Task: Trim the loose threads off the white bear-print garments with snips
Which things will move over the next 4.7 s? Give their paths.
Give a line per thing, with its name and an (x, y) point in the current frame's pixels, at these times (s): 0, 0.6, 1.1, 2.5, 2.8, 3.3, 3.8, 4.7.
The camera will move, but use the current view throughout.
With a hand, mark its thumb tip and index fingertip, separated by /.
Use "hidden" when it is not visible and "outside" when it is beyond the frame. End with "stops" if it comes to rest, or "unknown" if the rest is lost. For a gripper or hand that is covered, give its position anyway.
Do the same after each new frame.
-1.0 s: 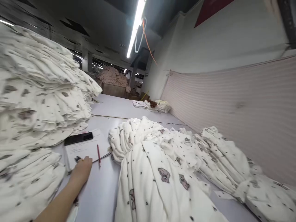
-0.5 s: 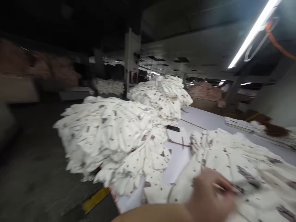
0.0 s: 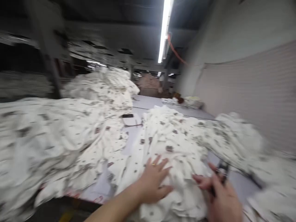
black thread snips: (176, 159) outside outside (226, 220) (220, 215) (221, 215) (216, 197) (213, 203)
white bear-print garment: (169, 154) (169, 154) (173, 155) (175, 157) (175, 156) (175, 155) stops
left hand: (171, 193)/(175, 170) (137, 161)/(140, 160) (199, 193)/(207, 202) (194, 190)/(204, 195) (193, 187)/(204, 195) (193, 189)/(200, 197) (203, 183)/(197, 179) (208, 190)/(200, 190)

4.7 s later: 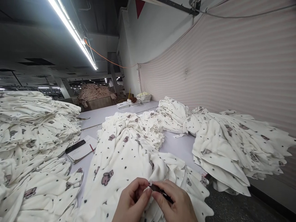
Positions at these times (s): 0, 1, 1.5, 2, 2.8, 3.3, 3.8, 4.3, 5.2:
black thread snips: (160, 192) (187, 180) (190, 190) (193, 200) (180, 176) (171, 182) (167, 186) (162, 172) (174, 210)
white bear-print garment: (123, 168) (129, 166) hidden hidden hidden hidden hidden hidden hidden
white bear-print garment: hidden (162, 179) (162, 179) (159, 165) (156, 164) (151, 165) (147, 165) (136, 161) (116, 171)
left hand: (151, 187)/(151, 188) (142, 156)/(144, 161) (144, 159)/(146, 153) (154, 181)/(161, 188) (160, 172)/(161, 178) (160, 176)/(162, 173) (155, 178)/(158, 180) (145, 174)/(148, 168) unknown
right hand: (155, 193)/(150, 186) (178, 179)/(175, 177) unknown

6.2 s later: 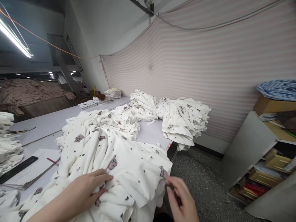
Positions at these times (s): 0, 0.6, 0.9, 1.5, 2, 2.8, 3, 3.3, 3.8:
black thread snips: (174, 190) (163, 191) (159, 197) (154, 200) (152, 203) (148, 193) (153, 189) (156, 183) (149, 184)
white bear-print garment: (129, 173) (127, 182) (119, 178) (117, 181) (117, 180) (115, 179) (114, 178) (118, 173) (116, 171)
left hand: (104, 183)/(114, 178) (92, 181)/(91, 169) (123, 198)/(129, 186) (127, 199)/(134, 206) (129, 198)/(133, 205) (137, 193)/(142, 197) (134, 187)/(138, 190) (129, 176)/(132, 179) (134, 183)/(137, 172)
right hand: (169, 191)/(162, 178) (154, 187)/(154, 187) (149, 192)/(151, 194) (147, 203)/(142, 199) (146, 203)/(140, 198) (143, 196)/(138, 188) (147, 191)/(143, 185) (149, 178)/(148, 174) (141, 181)/(136, 183)

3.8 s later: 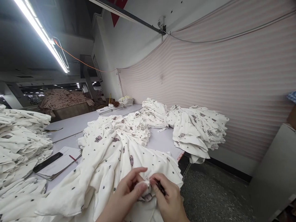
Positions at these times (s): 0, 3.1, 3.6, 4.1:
black thread snips: (160, 187) (159, 203) (154, 203) hidden
white bear-print garment: hidden (138, 178) (132, 179) (128, 176)
right hand: (152, 182)/(148, 185) (159, 205)/(155, 181) (149, 198)/(144, 199) unknown

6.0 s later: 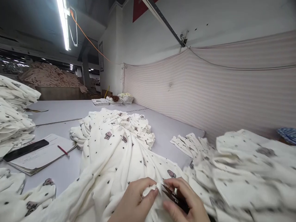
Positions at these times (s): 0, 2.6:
black thread snips: (175, 197) outside
left hand: (156, 189)/(160, 193) (150, 215)/(147, 196)
right hand: (164, 197)/(163, 186) outside/(187, 219)

